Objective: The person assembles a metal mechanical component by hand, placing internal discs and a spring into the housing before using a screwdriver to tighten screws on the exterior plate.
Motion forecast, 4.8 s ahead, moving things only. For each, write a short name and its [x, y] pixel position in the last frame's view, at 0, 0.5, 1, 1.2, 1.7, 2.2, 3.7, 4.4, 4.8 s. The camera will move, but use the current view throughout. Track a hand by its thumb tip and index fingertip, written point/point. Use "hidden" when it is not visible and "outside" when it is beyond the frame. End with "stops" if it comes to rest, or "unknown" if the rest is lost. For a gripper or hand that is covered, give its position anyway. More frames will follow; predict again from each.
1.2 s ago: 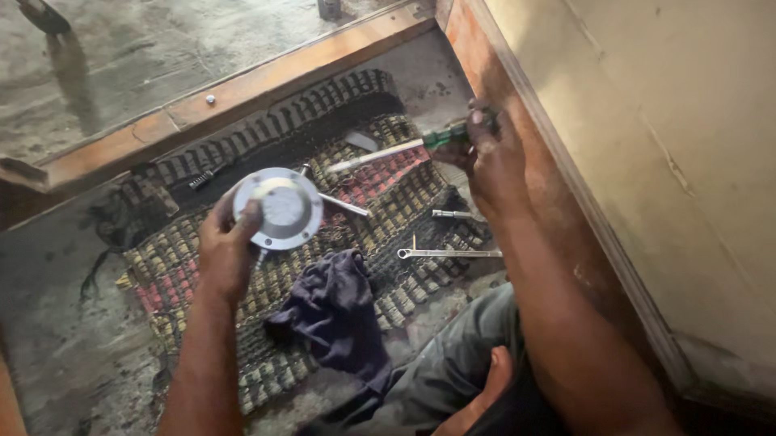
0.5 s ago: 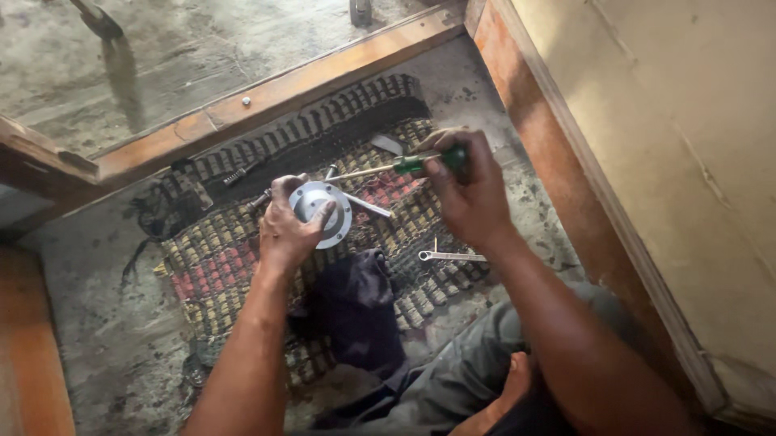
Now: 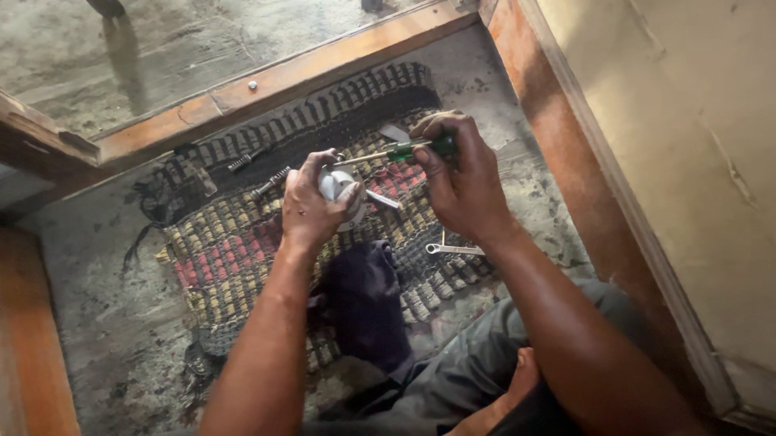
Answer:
round silver metal housing: [339, 197] [340, 199] [343, 193] [352, 186] [353, 181] [353, 182] [343, 186] [356, 190] [363, 193]
green-handled screwdriver: [390, 153] [398, 148] [402, 151] [422, 148] [424, 146] [424, 150] [403, 190] [417, 200] [434, 204]
left hand: [355, 188]/[331, 155] [357, 192]/[335, 162] [361, 192]/[337, 160] [370, 187]/[349, 158] [369, 183]/[342, 156] [371, 184]/[345, 160] [365, 197]/[339, 164] [369, 204]/[351, 167] [374, 206]/[362, 169]
right hand: [420, 147]/[430, 134] [431, 137]/[442, 124] [427, 143]/[439, 138] [461, 114]/[469, 113] [463, 121]/[469, 118] [470, 132]/[468, 124] [433, 211]/[415, 184] [454, 231]/[413, 190] [447, 207]/[431, 204]

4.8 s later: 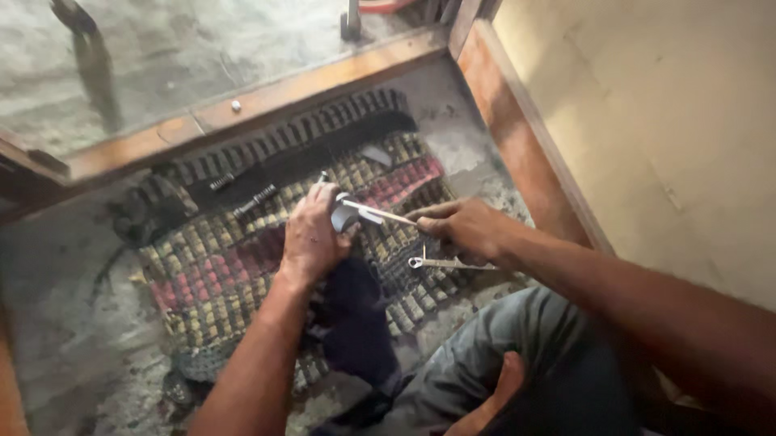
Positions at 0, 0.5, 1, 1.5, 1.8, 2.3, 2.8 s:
round silver metal housing: [343, 213] [343, 209] [322, 210] [323, 222] stops
green-handled screwdriver: [410, 222] [409, 212] [411, 218] [406, 245] [402, 240] [399, 230] [391, 222]
left hand: [353, 225]/[342, 191] [357, 222]/[342, 186] [340, 222]/[298, 187] [341, 235]/[321, 201] [331, 221]/[319, 186] [330, 224]/[321, 193] [340, 226]/[322, 199]
right hand: [422, 224]/[407, 221] [416, 220]/[420, 211] [443, 250]/[435, 229] [429, 261]/[430, 241] [426, 260]/[425, 243] [423, 248]/[415, 231] [442, 215]/[436, 212]

